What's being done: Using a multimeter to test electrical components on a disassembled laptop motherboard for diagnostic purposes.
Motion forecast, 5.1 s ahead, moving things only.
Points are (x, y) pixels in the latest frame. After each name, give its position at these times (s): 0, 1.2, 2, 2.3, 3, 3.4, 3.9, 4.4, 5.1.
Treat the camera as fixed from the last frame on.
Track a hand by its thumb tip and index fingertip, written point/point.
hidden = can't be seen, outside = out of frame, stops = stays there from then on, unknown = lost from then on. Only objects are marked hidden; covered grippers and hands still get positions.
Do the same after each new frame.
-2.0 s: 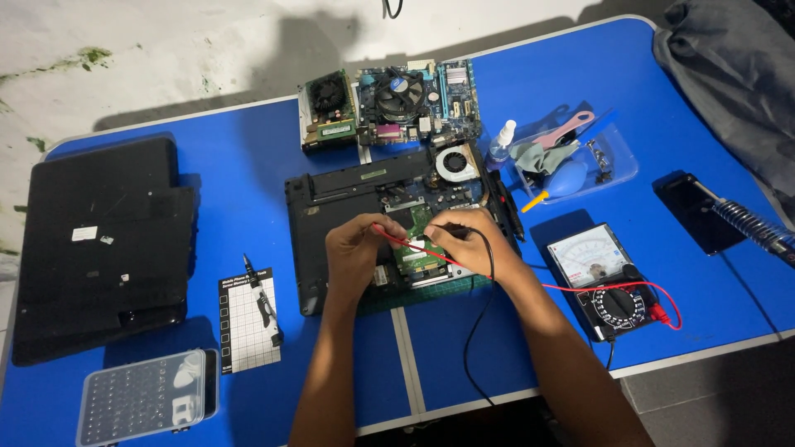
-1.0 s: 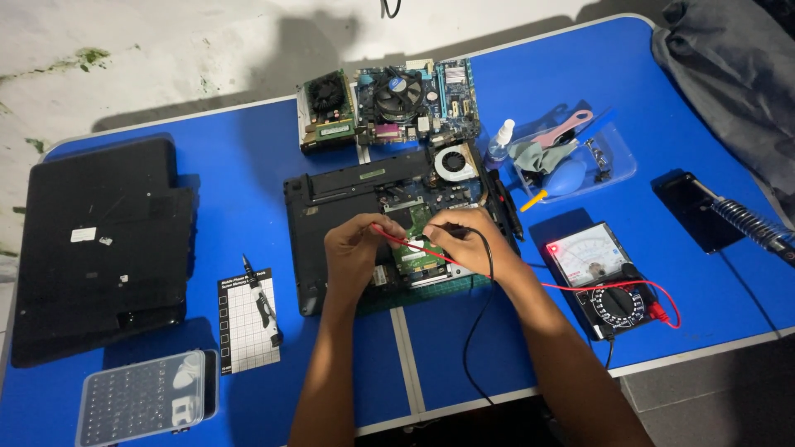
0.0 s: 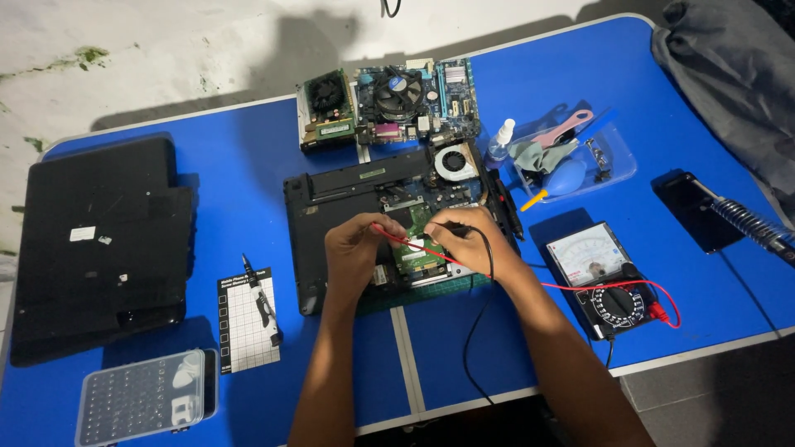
red multimeter probe: (388, 236) (391, 238) (400, 251) (400, 251) (396, 248) (398, 249) (390, 249) stops
black multimeter probe: (450, 227) (455, 226) (453, 233) (449, 233) (436, 231) (439, 232) (447, 222) (430, 237) (427, 240)
left hand: (382, 218)/(392, 229) (390, 223)/(395, 233) (401, 235)/(407, 246) (398, 235)/(408, 245) (394, 234)/(403, 242) (395, 237)/(405, 245) (390, 236)/(398, 247) (382, 233)/(391, 246) (382, 234)/(390, 246)
right hand: (431, 227)/(428, 239) (433, 228)/(436, 244) (430, 233)/(432, 254) (427, 232)/(432, 257) (423, 244)/(416, 244) (426, 253)/(425, 258) (432, 238)/(433, 243) (418, 252)/(409, 254) (417, 254)/(407, 259)

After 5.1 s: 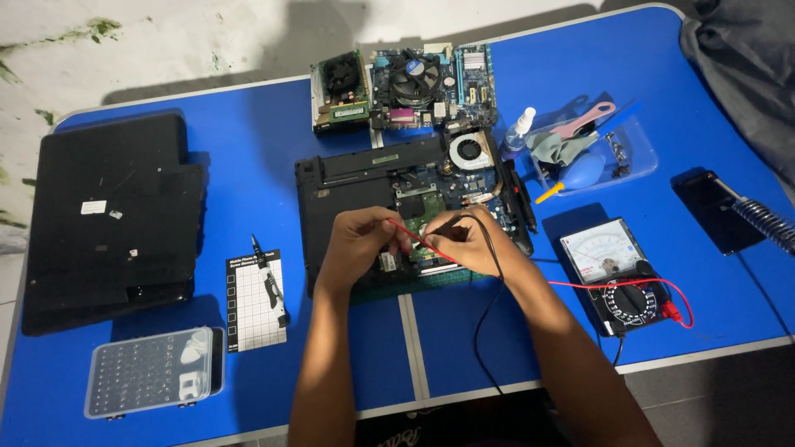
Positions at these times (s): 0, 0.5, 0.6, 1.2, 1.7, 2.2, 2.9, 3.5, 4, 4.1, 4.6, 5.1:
red multimeter probe: (401, 231) (402, 230) (402, 230) (401, 229) (416, 230) (428, 231) (429, 232) (429, 233) (428, 233) (428, 233) (429, 233) (422, 229)
black multimeter probe: (443, 227) (444, 226) (444, 227) (445, 226) (476, 204) stops
left hand: (398, 218)/(405, 232) (398, 218)/(405, 232) (397, 219)/(404, 232) (398, 219)/(405, 232) (408, 217)/(417, 227) (425, 221)/(433, 228) (425, 222)/(435, 230) (425, 221)/(435, 230) (424, 223)/(437, 232) (426, 223)/(437, 232) (427, 222)/(438, 231) (415, 218)/(428, 227)
right hand: (432, 240)/(422, 245) (432, 237)/(418, 242) (431, 236)/(420, 243) (430, 237)/(420, 244) (460, 220)/(461, 225) (461, 220)/(465, 231) stops

